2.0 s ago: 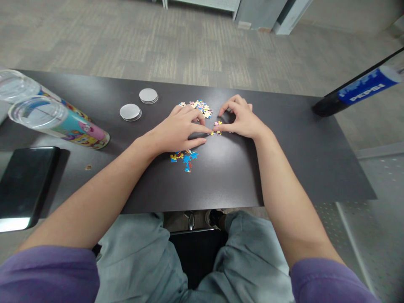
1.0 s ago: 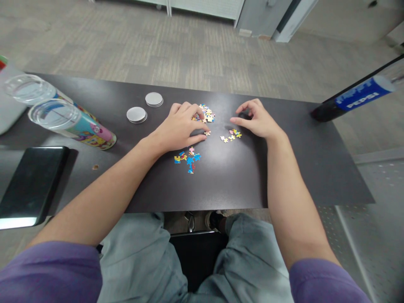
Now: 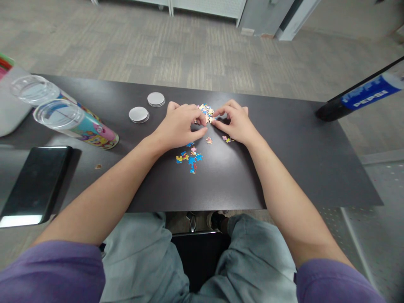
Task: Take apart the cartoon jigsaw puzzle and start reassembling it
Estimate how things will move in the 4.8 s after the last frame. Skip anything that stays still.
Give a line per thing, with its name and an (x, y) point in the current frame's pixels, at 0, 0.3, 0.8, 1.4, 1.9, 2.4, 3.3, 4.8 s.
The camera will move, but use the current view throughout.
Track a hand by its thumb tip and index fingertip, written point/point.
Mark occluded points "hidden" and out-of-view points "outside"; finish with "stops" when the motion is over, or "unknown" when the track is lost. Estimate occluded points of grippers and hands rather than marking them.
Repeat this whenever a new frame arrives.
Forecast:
left hand: (205, 130)/(203, 128) (199, 121)/(201, 122) (199, 132)/(203, 132) (197, 139)/(191, 131) (199, 130)/(192, 127) (196, 124)/(195, 123) (200, 130)/(199, 115) (203, 134)/(204, 127)
right hand: (212, 122)/(213, 118) (209, 130)/(215, 126) (208, 142)/(216, 119) (209, 122)/(207, 117) (208, 124)/(208, 121) (206, 128)/(209, 124) (214, 122)/(213, 119) (206, 137)/(212, 132)

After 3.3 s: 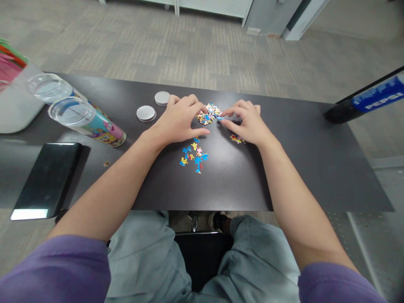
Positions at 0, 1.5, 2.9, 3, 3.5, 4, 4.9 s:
left hand: (206, 130)/(205, 114) (209, 134)/(209, 126) (204, 125)/(205, 111) (205, 134)/(205, 108) (204, 122)/(203, 103) (203, 124)/(206, 117) (205, 124)/(207, 122)
right hand: (220, 122)/(219, 119) (212, 137)/(218, 132) (209, 129)/(211, 128) (214, 124)/(214, 124) (214, 127)/(208, 121) (212, 126)/(211, 124) (215, 126)/(217, 123)

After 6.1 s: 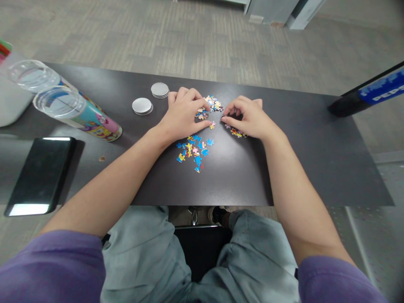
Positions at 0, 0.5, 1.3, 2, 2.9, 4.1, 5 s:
left hand: (211, 122)/(209, 113) (202, 114)/(203, 104) (203, 123)/(202, 121) (209, 116)/(203, 111) (201, 112)/(197, 107) (209, 134)/(209, 101) (202, 110)/(202, 108)
right hand: (223, 119)/(225, 116) (221, 121)/(227, 114) (213, 125)/(213, 122) (219, 124)/(223, 116) (212, 127)/(210, 128) (222, 114)/(221, 105) (219, 111)/(219, 111)

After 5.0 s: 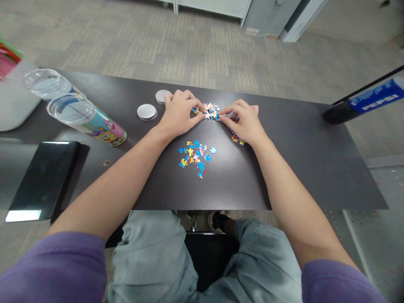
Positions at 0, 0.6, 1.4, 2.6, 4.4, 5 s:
yellow puzzle piece: hidden hidden hidden (218, 128) (218, 136) (208, 139)
left hand: (203, 116)/(204, 114) (197, 109)/(199, 110) (198, 112)/(197, 112) (208, 119)/(208, 122) (204, 120)/(202, 122) (203, 121)/(202, 121)
right hand: (220, 118)/(219, 117) (225, 114)/(224, 115) (228, 113)/(226, 112) (216, 126)/(219, 126) (220, 122)/(222, 131) (209, 137)/(216, 134)

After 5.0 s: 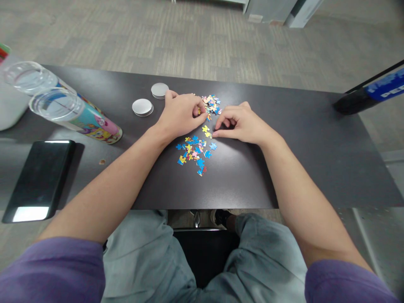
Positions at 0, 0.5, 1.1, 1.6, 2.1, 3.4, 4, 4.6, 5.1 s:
blue puzzle piece: hidden hidden hidden (216, 114) (214, 117) (210, 127) (210, 127) (225, 123) hidden
left hand: (202, 115)/(201, 115) (207, 131)/(209, 109) (203, 138)/(211, 113) (207, 122)/(215, 114) (207, 118)/(209, 114) (208, 119)/(207, 120) (207, 114)/(213, 113) (203, 118)/(213, 119) (204, 116)/(211, 108)
right hand: (209, 132)/(217, 129) (220, 123)/(212, 124) (228, 123)/(230, 113) (220, 117)/(221, 115) (217, 120)/(219, 117) (213, 125)/(215, 120) (219, 115)/(220, 116) (220, 122)/(233, 105) (214, 122)/(224, 103)

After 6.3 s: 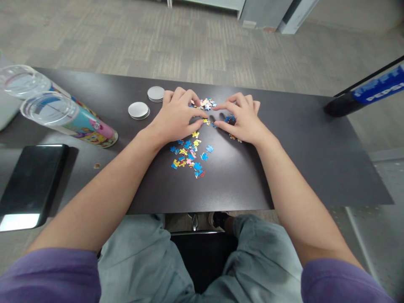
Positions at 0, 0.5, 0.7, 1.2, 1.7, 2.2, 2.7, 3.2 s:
yellow puzzle piece: (206, 121) (208, 131) (201, 138) stops
left hand: (201, 120)/(207, 119) (208, 127)/(204, 122) (205, 132)/(199, 117) (198, 115)/(200, 111) (207, 125)/(213, 119) (208, 127)/(213, 124) (206, 123)/(209, 123) (202, 114)/(205, 116)
right hand: (213, 122)/(213, 112) (222, 113)/(222, 106) (210, 119)/(208, 109) (216, 120)/(214, 118) (215, 125)/(214, 122) (221, 125)/(225, 121) (211, 125)/(213, 123) (213, 134)/(214, 131)

